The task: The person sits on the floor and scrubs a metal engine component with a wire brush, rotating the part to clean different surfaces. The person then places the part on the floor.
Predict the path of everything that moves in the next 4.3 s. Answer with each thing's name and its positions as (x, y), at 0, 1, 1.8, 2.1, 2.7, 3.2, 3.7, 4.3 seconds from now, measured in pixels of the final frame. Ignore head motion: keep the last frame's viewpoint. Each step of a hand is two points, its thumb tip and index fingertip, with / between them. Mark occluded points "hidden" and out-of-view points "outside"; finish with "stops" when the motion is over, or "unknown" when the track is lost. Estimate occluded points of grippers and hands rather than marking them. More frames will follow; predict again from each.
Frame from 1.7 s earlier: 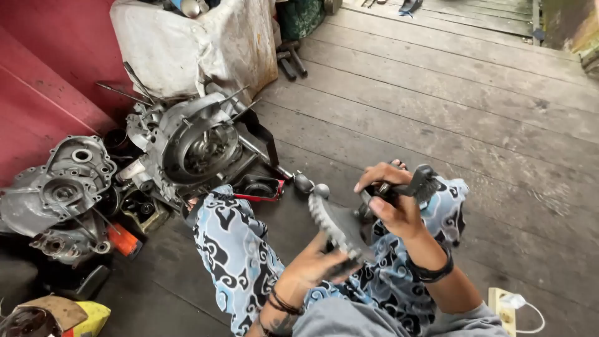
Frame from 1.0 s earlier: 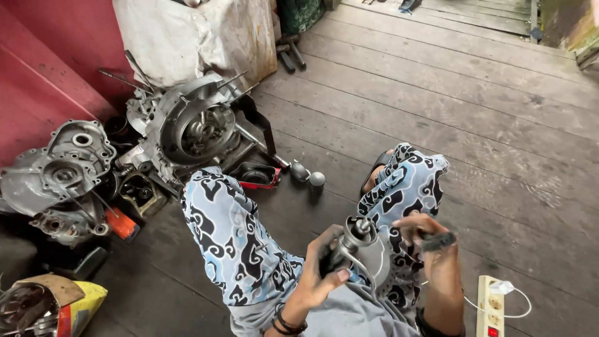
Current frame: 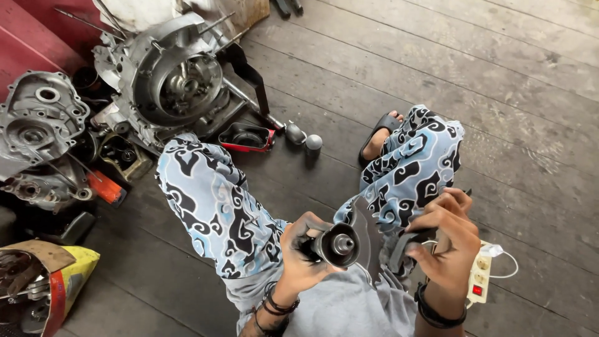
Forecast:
metal sector gear with shaft: (348, 244) (332, 237) (344, 255) (340, 251) (339, 255) (341, 258) (341, 255) (342, 250)
black wire brush: (415, 240) (397, 256) (405, 248) (403, 251) (398, 247) (402, 252) (398, 264) (393, 262)
left hand: (342, 267)/(330, 235) (338, 258)/(337, 230) (349, 257)/(344, 233) (352, 266)/(341, 230) (341, 263)/(336, 231) (345, 268)/(341, 237) (346, 263)/(342, 233) (349, 267)/(342, 231)
right hand: (407, 252)/(409, 234) (395, 273)/(401, 248) (398, 266)/(407, 244) (397, 270)/(404, 246) (386, 267)/(402, 247) (395, 270)/(405, 246) (390, 283)/(399, 258) (380, 282)/(394, 255)

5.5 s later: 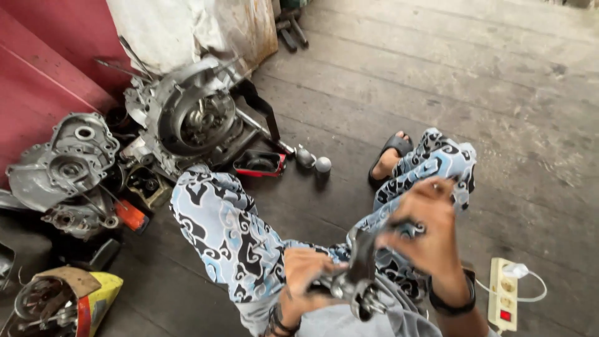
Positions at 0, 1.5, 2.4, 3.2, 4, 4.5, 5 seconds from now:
metal sector gear with shaft: (358, 281) (352, 281) (325, 258) (324, 249) (339, 256) (339, 252) (342, 257)
black wire brush: (401, 228) (379, 228) (380, 247) (379, 253) (381, 221) (376, 257) (371, 223)
left hand: (352, 303)/(338, 273) (349, 301)/(342, 267) (331, 267)/(305, 248) (333, 271)/(315, 241) (337, 281)/(323, 247) (335, 278)/(327, 247) (326, 276)/(327, 247)
right hand: (379, 233)/(394, 218) (373, 241)/(389, 224) (366, 265)/(383, 243) (366, 271)/(382, 248) (368, 250)/(386, 226) (363, 284)/(379, 251) (356, 250)/(376, 223)

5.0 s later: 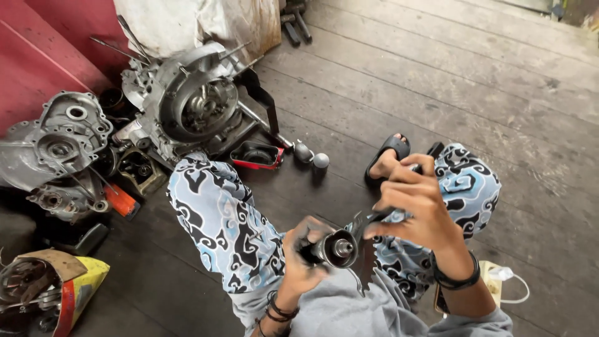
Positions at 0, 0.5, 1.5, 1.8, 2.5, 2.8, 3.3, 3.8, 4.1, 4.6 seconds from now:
metal sector gear with shaft: (346, 250) (347, 253) (342, 249) (333, 243) (339, 254) (345, 263) (298, 218) (341, 224) (353, 220) (342, 219)
black wire brush: (377, 217) (378, 227) (374, 241) (372, 246) (395, 221) (386, 211) (388, 195) (402, 217) (429, 191) (394, 183)
left hand: (331, 268)/(329, 240) (310, 248)/(318, 241) (309, 245)/(321, 241) (298, 239)/(307, 240) (321, 275)/(319, 245) (331, 288)/(324, 253) (275, 210)/(301, 206) (326, 209)/(347, 222) (352, 236)/(345, 195) (357, 243)/(344, 226)
right hand: (362, 243)/(381, 218) (357, 253)/(368, 233) (363, 263)/(378, 242) (361, 260)/(380, 241) (370, 233)/(389, 224) (372, 225)/(389, 216) (372, 205)/(375, 195) (354, 222)/(357, 212) (367, 194)/(373, 201) (401, 220)/(387, 184)

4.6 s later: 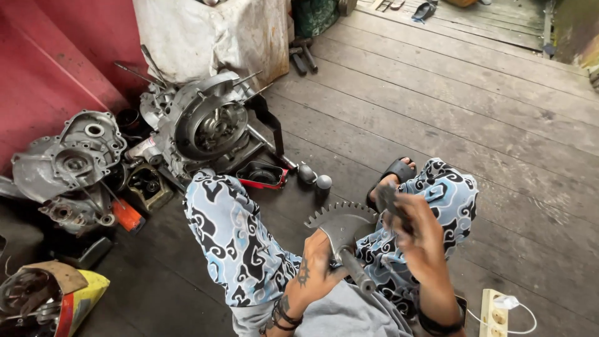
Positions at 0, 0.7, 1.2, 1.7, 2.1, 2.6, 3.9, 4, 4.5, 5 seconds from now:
metal sector gear with shaft: (343, 239) (363, 255) (359, 255) (357, 257) (354, 256) (365, 260) (362, 256) (364, 261) (359, 257) (348, 265)
black wire brush: (393, 204) (389, 239) (382, 245) (379, 253) (373, 245) (383, 244) (382, 237) (386, 232) (382, 240) (386, 229)
left hand: (358, 263)/(346, 246) (375, 268)/(366, 245) (368, 271)/(358, 244) (368, 275)/(347, 258) (367, 268)/(359, 244) (374, 273)/(367, 244) (368, 275)/(360, 245) (370, 274)/(360, 246) (366, 273)/(360, 243) (357, 275)/(362, 254)
right hand: (399, 240)/(387, 206) (380, 248)/(384, 240) (376, 254)/(376, 245) (372, 259)/(375, 253) (366, 256)/(370, 248) (372, 254)/(370, 247) (360, 254)/(362, 242) (363, 251)/(365, 239) (362, 255)/(364, 243) (373, 239)/(377, 229)

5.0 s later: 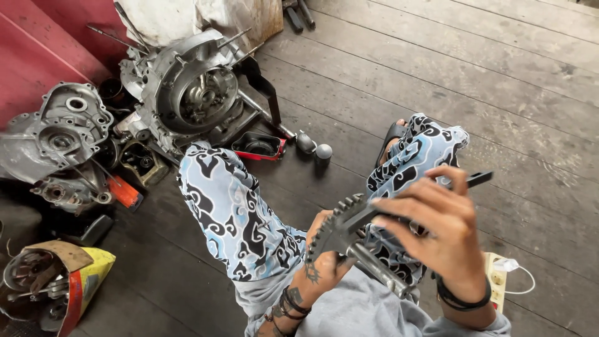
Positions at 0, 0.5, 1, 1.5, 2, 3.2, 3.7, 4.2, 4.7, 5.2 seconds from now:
metal sector gear with shaft: (346, 242) (346, 241) (352, 239) (354, 238) (354, 215) (359, 226) (356, 222) (346, 217) (348, 220) (352, 224)
black wire brush: (388, 205) (385, 211) (389, 208) (397, 202) (414, 225) (397, 231) (394, 231) (406, 215) (401, 220) (392, 233)
left hand: (356, 252)/(361, 229) (363, 248)/(355, 220) (368, 247)/(359, 221) (370, 248)/(358, 224) (362, 248)/(354, 243) (369, 254)/(340, 261) (354, 249)/(343, 259) (360, 242)/(346, 245) (357, 249)/(338, 255) (355, 254)/(363, 264)
right hand: (373, 217)/(378, 206) (370, 225)/(375, 211) (378, 222)/(384, 211) (393, 208)/(394, 201) (416, 231)/(412, 224) (392, 236)/(398, 224) (387, 241)/(390, 228) (399, 227)/(409, 220) (399, 227)/(407, 221) (385, 241)/(390, 227)

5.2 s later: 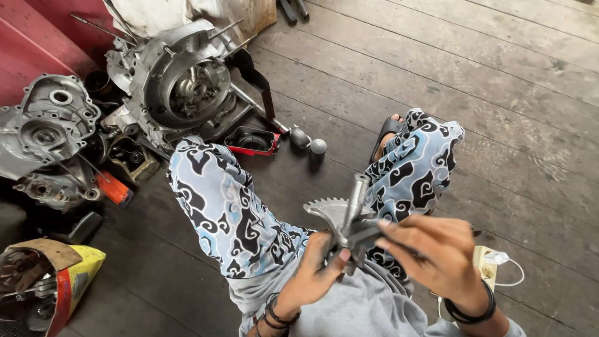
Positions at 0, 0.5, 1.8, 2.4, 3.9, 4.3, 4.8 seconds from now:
metal sector gear with shaft: (345, 222) (326, 213) (313, 233) (313, 232) (346, 245) (354, 250) (355, 259)
black wire brush: (386, 231) (373, 231) (356, 241) (374, 240) (389, 216) (397, 215) (394, 223)
left hand: (349, 253)/(356, 261) (346, 246)/(325, 245) (328, 229)/(325, 208) (329, 220)/(325, 203) (335, 262)/(332, 259) (328, 245)/(335, 254) (330, 242)/(335, 269)
right hand: (378, 239)/(384, 225) (369, 238)/(373, 224) (357, 245)/(366, 237) (363, 236)/(372, 230) (372, 244)/(372, 225) (374, 246)/(372, 228) (373, 253)/(369, 232)

